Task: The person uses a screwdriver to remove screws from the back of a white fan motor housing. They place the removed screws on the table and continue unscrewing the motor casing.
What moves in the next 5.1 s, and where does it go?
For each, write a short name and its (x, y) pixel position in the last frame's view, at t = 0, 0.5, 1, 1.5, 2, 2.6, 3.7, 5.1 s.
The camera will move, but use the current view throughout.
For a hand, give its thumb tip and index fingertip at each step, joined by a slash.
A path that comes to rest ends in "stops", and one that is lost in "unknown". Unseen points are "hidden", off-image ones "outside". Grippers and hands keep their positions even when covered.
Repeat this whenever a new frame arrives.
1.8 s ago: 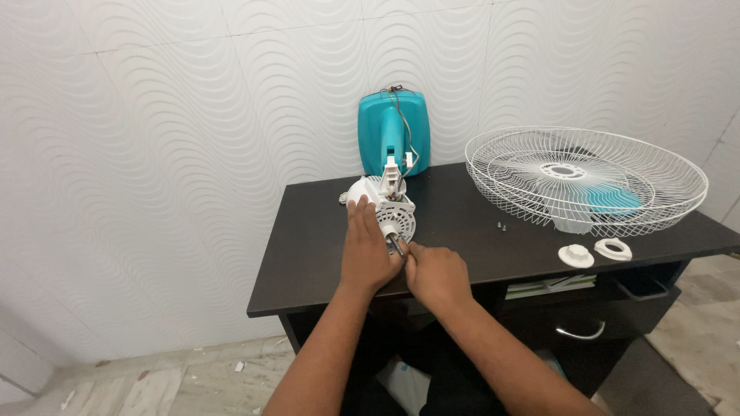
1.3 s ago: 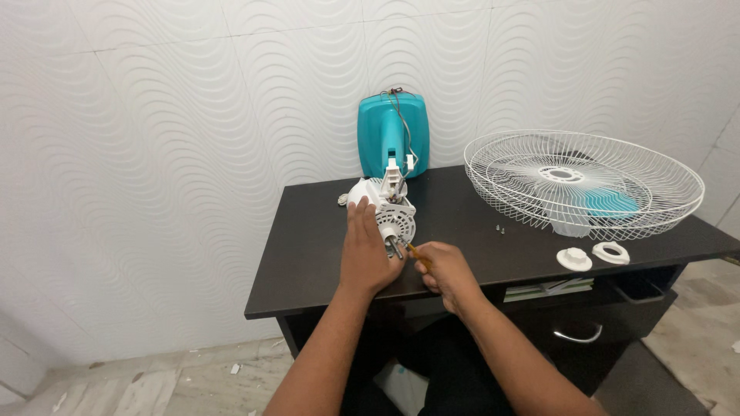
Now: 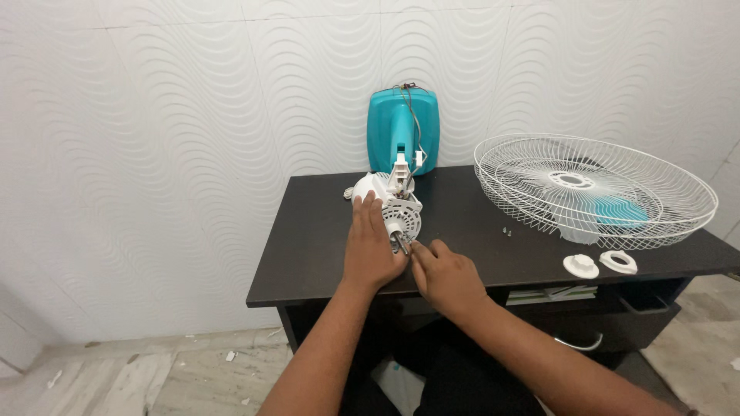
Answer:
yellow-handled screwdriver: (413, 248) (415, 246) (436, 258) (442, 248) (451, 243) (436, 251) (429, 259) (429, 260)
right hand: (415, 262)/(415, 244) (414, 251)/(422, 253) (416, 252)/(417, 245) (418, 249)/(415, 253) (432, 241)/(418, 240) (425, 251)/(426, 242) (416, 260)/(420, 246) (416, 262)/(418, 247)

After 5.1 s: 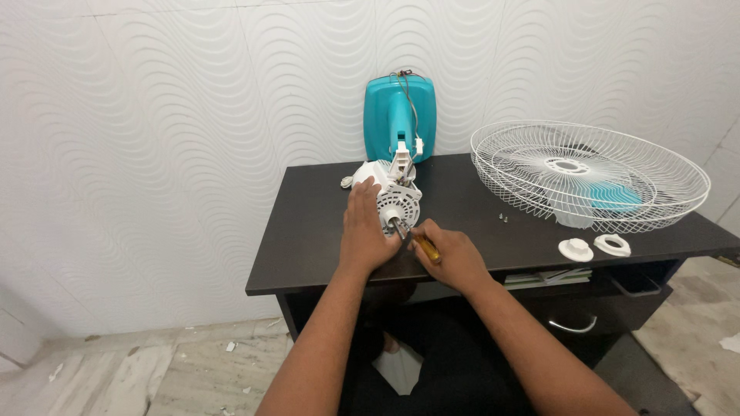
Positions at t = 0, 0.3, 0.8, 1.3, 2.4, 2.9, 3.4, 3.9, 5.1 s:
right hand: (413, 249)/(416, 235) (414, 248)/(416, 234) (412, 246)/(417, 235) (415, 245)/(417, 236) (416, 234)/(429, 237) (416, 241)/(422, 237) (417, 232)/(417, 236) (408, 243)/(415, 222) (419, 237)/(420, 240)

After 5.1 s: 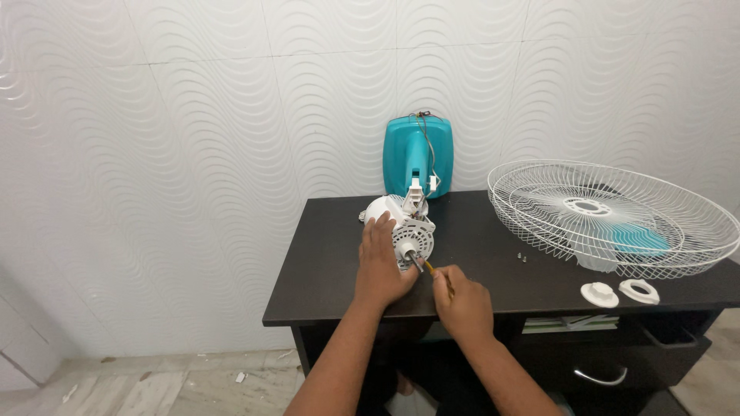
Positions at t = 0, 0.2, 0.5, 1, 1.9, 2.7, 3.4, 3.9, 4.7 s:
yellow-handled screwdriver: (437, 276) (441, 281) (437, 279) (444, 287) (442, 280) (439, 290) (435, 281) (441, 292) (441, 283)
left hand: (419, 262)/(391, 220) (419, 261)/(390, 220) (409, 264)/(391, 221) (431, 261)/(392, 219) (419, 267)/(388, 219) (409, 252)/(389, 219) stops
right hand: (436, 274)/(437, 277) (433, 277)/(436, 266) (431, 282)/(434, 257) (435, 284)/(436, 268) (436, 275)/(441, 276) (428, 289)/(431, 277) (425, 284)/(432, 261) (430, 288)/(429, 271) (433, 280)/(440, 276)

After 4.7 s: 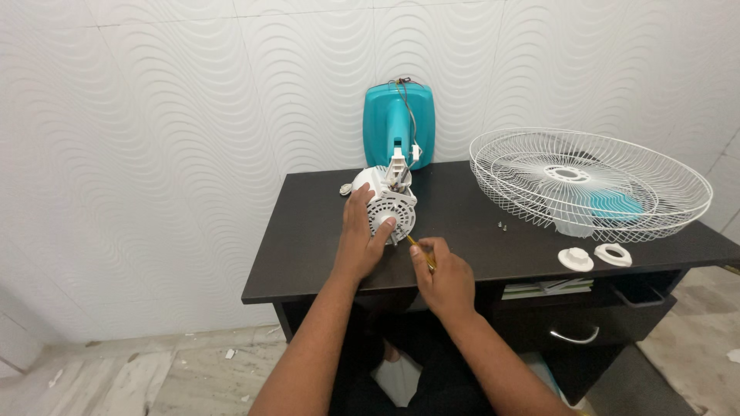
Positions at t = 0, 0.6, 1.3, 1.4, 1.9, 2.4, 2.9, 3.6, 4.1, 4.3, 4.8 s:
right hand: (414, 250)/(422, 246) (416, 249)/(422, 240) (414, 252)/(417, 240) (415, 258)/(415, 242) (412, 257)/(412, 245) (410, 257)/(412, 246) (410, 252)/(415, 242) (406, 258)/(408, 247) (406, 255)/(410, 244) (403, 262)/(406, 248) (408, 261)/(408, 246)

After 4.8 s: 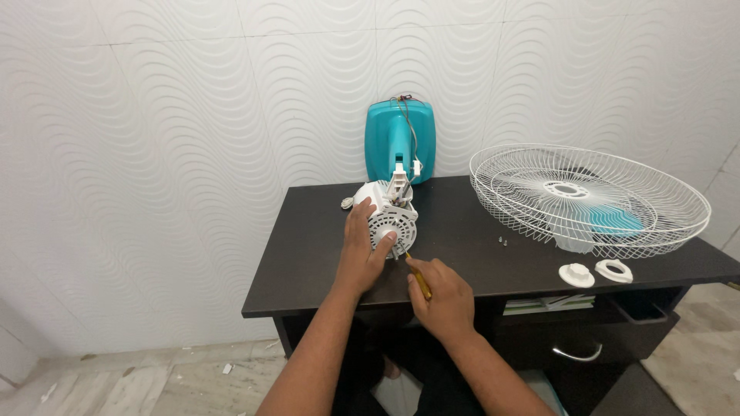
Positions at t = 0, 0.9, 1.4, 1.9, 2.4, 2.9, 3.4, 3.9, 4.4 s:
yellow-handled screwdriver: (419, 278) (391, 267) stops
right hand: (411, 277)/(411, 262) (400, 251)/(412, 247) stops

